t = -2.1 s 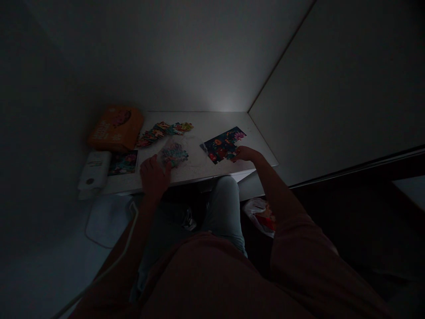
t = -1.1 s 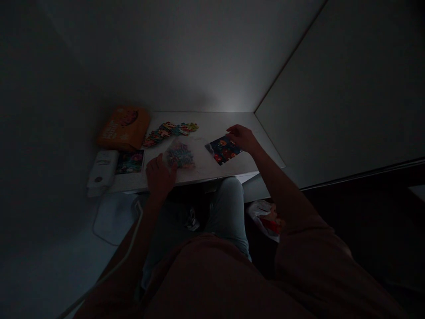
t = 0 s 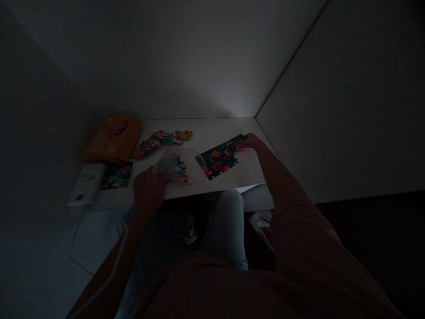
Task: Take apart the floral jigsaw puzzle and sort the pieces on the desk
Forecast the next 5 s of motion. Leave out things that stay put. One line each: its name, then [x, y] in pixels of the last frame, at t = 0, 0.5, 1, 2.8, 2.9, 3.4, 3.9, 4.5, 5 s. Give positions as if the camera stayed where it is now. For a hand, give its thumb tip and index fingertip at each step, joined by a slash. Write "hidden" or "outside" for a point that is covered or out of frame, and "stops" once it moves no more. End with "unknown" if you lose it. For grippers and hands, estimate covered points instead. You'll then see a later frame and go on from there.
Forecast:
dark floral puzzle section: [222, 156] [217, 160] [215, 159] [233, 110] [230, 108] [217, 87] [198, 104] [187, 121] [187, 143]
left hand: [164, 177]/[153, 166] [165, 177]/[152, 168] [165, 177]/[153, 167] [178, 164]/[179, 142] [179, 164]/[180, 143] [184, 162]/[184, 148] [189, 159]/[189, 149] [187, 159]/[185, 145] [188, 159]/[184, 144]
right hand: [231, 145]/[237, 139] [228, 145]/[234, 140] [229, 143]/[232, 141] [241, 99]/[248, 85] [241, 93]/[247, 78] [229, 66]/[230, 37] [202, 88]/[201, 65] [182, 114]/[187, 98] [181, 145]/[189, 136]

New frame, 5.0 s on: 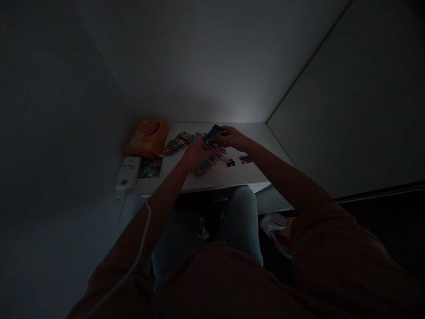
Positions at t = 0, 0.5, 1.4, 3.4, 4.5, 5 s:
dark floral puzzle section: [214, 140] [213, 147] [215, 151] hidden hidden hidden
clear plastic bag of puzzle pieces: [206, 164] [202, 164] [200, 160] stops
left hand: [214, 154]/[210, 142] [213, 154]/[212, 143] [205, 151]/[200, 132] [202, 149]/[191, 136] [193, 167]/[181, 154] [193, 168]/[182, 154]
right hand: [210, 141]/[216, 134] [211, 158]/[205, 148] [209, 147]/[219, 153] unknown

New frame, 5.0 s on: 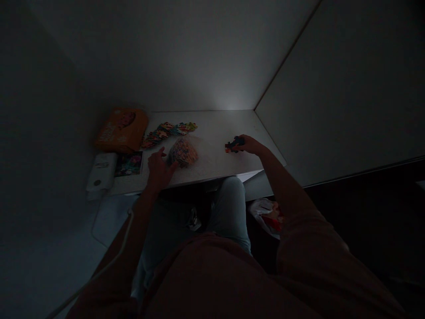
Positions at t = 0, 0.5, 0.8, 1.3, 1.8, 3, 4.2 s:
clear plastic bag of puzzle pieces: [184, 152] [181, 152] [183, 154] [186, 142] [108, 115] [114, 113] [114, 113]
pile of colourful puzzle pieces: [169, 131] [169, 131] [169, 131] [169, 131] [169, 131] [195, 125] [193, 125]
small clump of dark floral pieces: [234, 144] [195, 145] hidden hidden hidden hidden hidden
left hand: [176, 162]/[164, 148] [183, 166]/[167, 150] [186, 167]/[168, 149] [159, 157]/[165, 162] [168, 159]/[168, 162] [191, 140]/[185, 130] [177, 124]/[177, 128]
right hand: [230, 151]/[235, 142] [195, 151]/[189, 143] [198, 152]/[199, 143] [168, 122]/[174, 125] [133, 121]/[129, 109] [205, 130]/[203, 123] [202, 131]/[200, 125]

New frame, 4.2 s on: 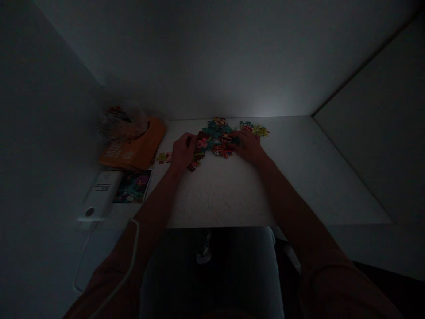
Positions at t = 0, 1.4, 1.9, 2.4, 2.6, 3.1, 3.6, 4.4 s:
pink and green edge piece: hidden [193, 166] [200, 182] stops
brown piece with green stripe: hidden hidden [194, 155] [197, 150] [199, 151] [208, 188] stops
left hand: [196, 136]/[196, 141] [198, 164]/[188, 153] [200, 162]/[192, 149] [200, 147]/[199, 142] [199, 141]/[197, 139] [207, 152]/[202, 148] [202, 154]/[198, 138] [205, 149]/[198, 130]
right hand: [229, 145]/[227, 136] [224, 145]/[227, 146] [221, 158]/[224, 144] [222, 153]/[225, 140] [223, 149]/[225, 142] [227, 146]/[227, 140] [224, 154]/[228, 140] [231, 142]/[235, 126]

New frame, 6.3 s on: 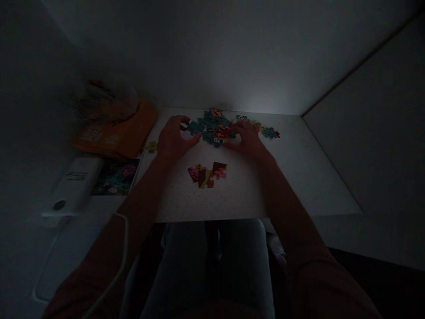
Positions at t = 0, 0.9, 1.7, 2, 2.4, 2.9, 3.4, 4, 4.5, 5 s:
cream and pink puzzle piece: hidden hidden [226, 131] [219, 142] [208, 165] hidden hidden hidden hidden hidden
yellow-green and pink puzzle piece: [152, 147] [152, 147] [152, 147] [152, 147] [152, 147] [163, 150] [173, 153] [221, 139] hidden hidden
left hand: [198, 135]/[189, 121] [204, 126]/[198, 142] [206, 144]/[206, 135] [202, 145]/[200, 132] [210, 143]/[207, 125] [171, 136]/[170, 131] [178, 157]/[171, 148] [220, 134]/[212, 125] [189, 112]/[189, 119] [187, 105]/[190, 120]
right hand: [223, 143]/[226, 132] [204, 160]/[206, 155] [230, 122]/[231, 133] [220, 139]/[222, 145] [213, 142]/[212, 135] [222, 150]/[212, 149] [222, 142]/[218, 140] [220, 143]/[224, 146] [271, 131]/[282, 122] [262, 128]/[265, 127]

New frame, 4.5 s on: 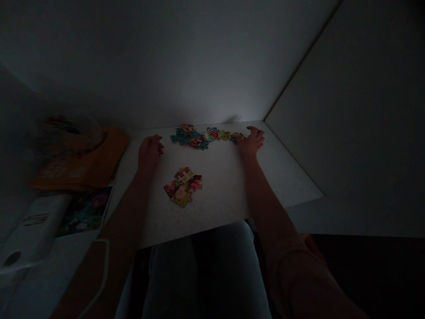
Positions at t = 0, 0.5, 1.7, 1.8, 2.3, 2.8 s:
lime green puzzle piece: [225, 136] [225, 136] [223, 135] [223, 136] [224, 135] [240, 131]
left hand: [158, 134]/[160, 140] [154, 129]/[162, 140] [161, 132]/[167, 141] stops
right hand: [241, 138]/[248, 129] [232, 136]/[236, 134] [223, 140]/[225, 133] [223, 140]/[224, 135] [224, 140]/[224, 134] [232, 132]/[236, 125]

